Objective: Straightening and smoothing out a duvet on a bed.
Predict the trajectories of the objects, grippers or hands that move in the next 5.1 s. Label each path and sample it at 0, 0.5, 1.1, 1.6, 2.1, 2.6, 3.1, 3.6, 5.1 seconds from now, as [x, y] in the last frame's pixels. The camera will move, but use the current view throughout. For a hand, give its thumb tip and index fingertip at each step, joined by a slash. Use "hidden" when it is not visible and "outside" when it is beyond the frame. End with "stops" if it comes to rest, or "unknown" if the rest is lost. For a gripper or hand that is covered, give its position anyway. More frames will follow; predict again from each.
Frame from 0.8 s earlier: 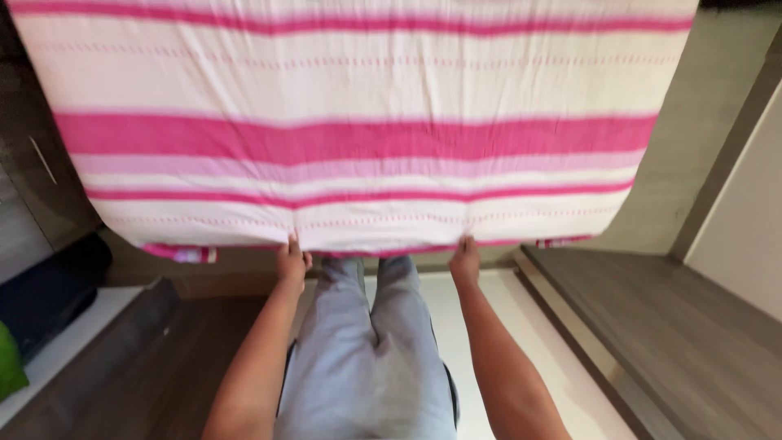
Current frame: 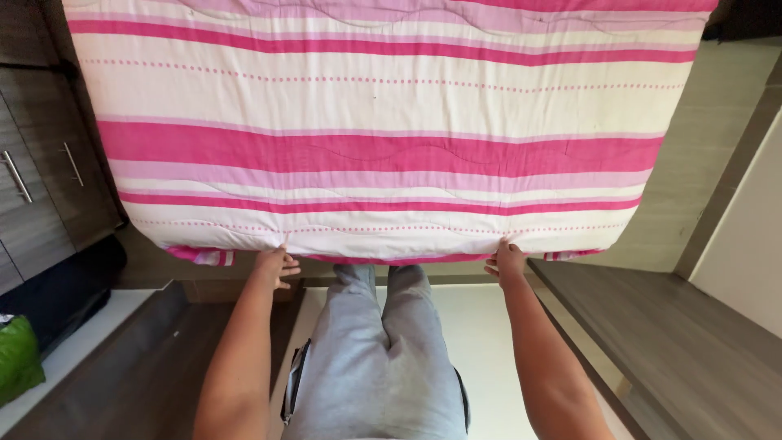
pink and white striped duvet: [381, 116] [377, 120] [373, 97] [393, 92] [379, 99] [390, 114] [450, 116] [496, 113] [380, 97]
left hand: [282, 242]/[289, 254] [240, 230]/[248, 233] [212, 229]/[216, 236] [174, 229]/[172, 242] [155, 226]/[147, 233] [305, 219]/[299, 218] [547, 237]/[539, 222] [574, 240]/[575, 238] [217, 244]/[217, 250]
right hand: [506, 238]/[498, 246] [523, 246]/[517, 246] [537, 246]/[528, 244] [537, 233]/[539, 246] [530, 232]/[536, 242] [512, 235]/[517, 243] [612, 222]/[617, 230] [604, 232]/[591, 240] [311, 256]/[311, 239]

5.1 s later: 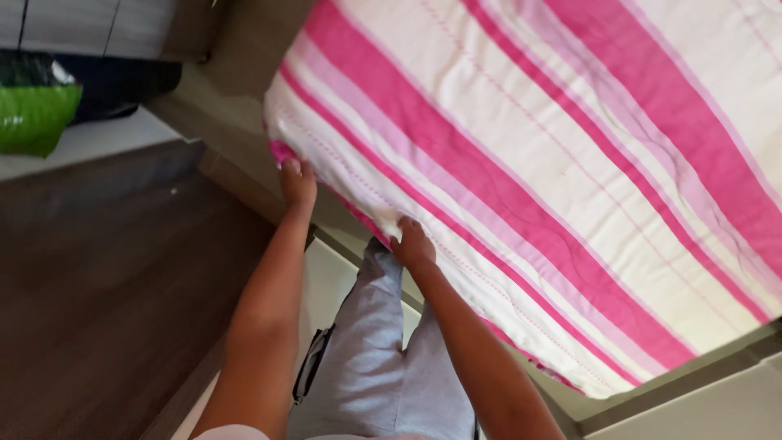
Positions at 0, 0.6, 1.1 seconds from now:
pink and white striped duvet: [556, 165] [510, 140] [554, 162]
left hand: [307, 159]/[299, 163] [298, 130]/[298, 143] [381, 151]/[376, 144]
right hand: [392, 238]/[401, 224] [359, 177]/[363, 179] [477, 218]/[481, 219]

